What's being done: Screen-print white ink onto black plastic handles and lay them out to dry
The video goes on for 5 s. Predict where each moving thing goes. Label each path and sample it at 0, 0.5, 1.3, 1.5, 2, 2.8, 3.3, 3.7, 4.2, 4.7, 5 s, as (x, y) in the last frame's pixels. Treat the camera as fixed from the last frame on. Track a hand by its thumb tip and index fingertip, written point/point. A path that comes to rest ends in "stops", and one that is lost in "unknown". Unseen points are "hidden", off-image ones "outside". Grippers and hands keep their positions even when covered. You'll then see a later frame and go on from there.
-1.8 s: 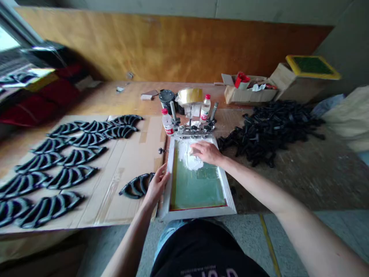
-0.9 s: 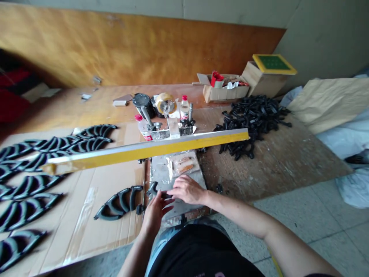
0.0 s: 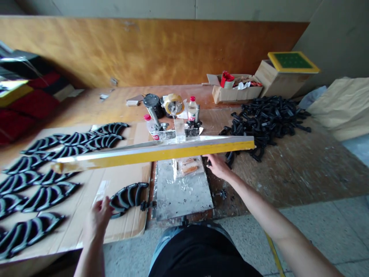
screen printing frame with green mesh: (167, 148) (179, 145) (185, 180) (184, 179) (183, 181) (177, 146) (177, 146) (177, 146) (179, 141) (180, 179) (184, 181)
small ink-covered squeegee: (180, 129) (180, 129) (179, 144) (176, 160) (176, 174) (169, 134) (169, 134) (169, 134) (169, 134) (169, 134) (175, 145)
black plastic handle: (130, 207) (99, 220) (99, 220) (99, 220) (99, 220) (99, 220) (99, 220) (99, 220) hidden hidden hidden
black plastic handle: (208, 156) (180, 165) hidden hidden hidden (180, 167) (99, 230) (103, 220) (92, 233) stops
black plastic handle: hidden hidden hidden hidden hidden hidden (232, 148) (220, 149) (183, 164) hidden hidden
right hand: (211, 165)/(203, 158) (177, 176)/(173, 162) (183, 150)/(180, 144) (184, 160)/(182, 162) (185, 171)/(182, 172) (184, 174)/(184, 172) (231, 150)/(233, 149) (218, 151)/(220, 149) (184, 171)/(179, 170) unknown

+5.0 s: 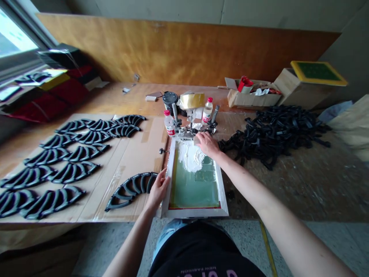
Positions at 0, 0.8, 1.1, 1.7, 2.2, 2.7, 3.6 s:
screen printing frame with green mesh: (194, 176) (195, 177) (196, 173) (199, 141) stops
small ink-covered squeegee: (197, 139) (191, 154) (196, 125) stops
fan-shaped bunch of black handles: (128, 191) (128, 191) (128, 191) (128, 191) (119, 196) (110, 185) (123, 143)
black plastic handle: hidden hidden hidden (181, 170) (113, 216) hidden hidden
left hand: (171, 177)/(167, 170) (170, 176)/(168, 170) (153, 160)/(164, 160) (173, 176)/(180, 178) (109, 215)/(122, 219) (106, 195)/(107, 195) (129, 151)/(128, 146)
right hand: (198, 144)/(196, 138) (193, 158)/(189, 154) (209, 129)/(207, 122) (186, 174)/(186, 172) (133, 194)/(135, 189) (128, 191)/(128, 186) (124, 153)/(129, 150)

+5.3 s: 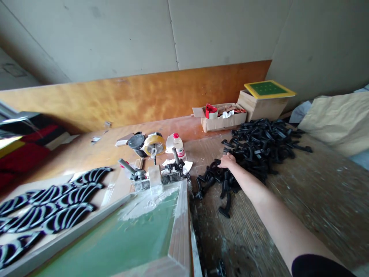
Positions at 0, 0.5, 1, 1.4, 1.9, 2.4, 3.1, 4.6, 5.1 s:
screen printing frame with green mesh: (124, 239) (124, 239) (124, 239) (124, 239) (124, 239) outside (144, 275) (115, 230) (115, 230)
small ink-covered squeegee: (155, 176) (155, 176) (155, 176) (155, 176) (155, 176) (155, 176) (141, 250) (71, 250) (71, 250)
black plastic handle: hidden hidden (156, 262) outside outside hidden hidden outside hidden
black plastic handle: hidden hidden hidden hidden hidden hidden hidden (220, 225) (160, 232)

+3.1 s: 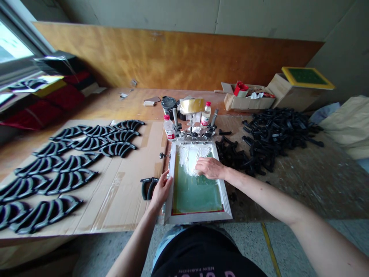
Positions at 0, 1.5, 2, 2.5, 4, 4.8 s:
screen printing frame with green mesh: (197, 180) (196, 144) (196, 144) (200, 179) (200, 168) (195, 142)
small ink-covered squeegee: (197, 166) (201, 133) stops
black plastic handle: hidden (137, 186) (136, 195) stops
black plastic handle: hidden (240, 173) (201, 165) hidden hidden (127, 201)
left hand: (172, 177)/(170, 172) (145, 184)/(148, 191) unknown
right hand: (199, 170)/(199, 172) (231, 176)/(234, 173) (204, 168)/(200, 166) unknown

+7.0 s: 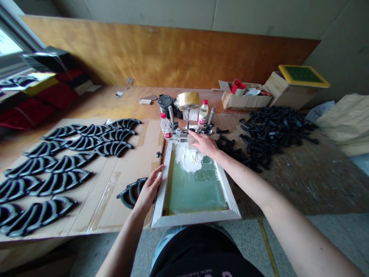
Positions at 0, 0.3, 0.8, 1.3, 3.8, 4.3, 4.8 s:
screen printing frame with green mesh: (193, 181) (196, 146) (196, 141) stops
small ink-covered squeegee: (192, 138) (193, 128) stops
white wiping cloth: hidden hidden hidden hidden hidden (232, 180) (221, 174)
black plastic handle: hidden (196, 163) (167, 182) (111, 212) hidden (188, 195) (188, 195)
black plastic handle: hidden hidden hidden (237, 177) hidden hidden (197, 164)
left hand: (162, 174)/(164, 168) (147, 143)/(161, 142) (166, 181)/(173, 186) (115, 208)/(124, 215) unknown
right hand: (193, 144)/(190, 132) (214, 144)/(213, 142) (197, 177)/(189, 178) (241, 180)/(237, 177) unknown

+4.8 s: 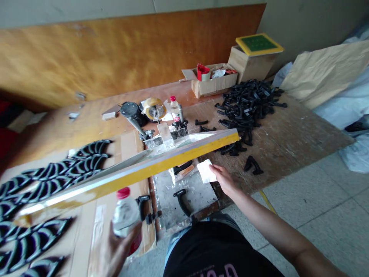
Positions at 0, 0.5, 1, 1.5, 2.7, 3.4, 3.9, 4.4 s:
clear bottle with red cap: hidden (188, 190) (191, 189) (189, 196) (107, 151) (132, 137) stops
white wiping cloth: (206, 171) (207, 178) (210, 175) (205, 172) (201, 188) (185, 190) (175, 192) (181, 188)
right hand: (209, 165)/(206, 169) (209, 172)/(205, 179) (214, 169)/(209, 173) (211, 167)/(207, 168) (201, 177)/(202, 175) (209, 177)/(209, 178) (181, 196)/(171, 195) (186, 196)/(177, 196)

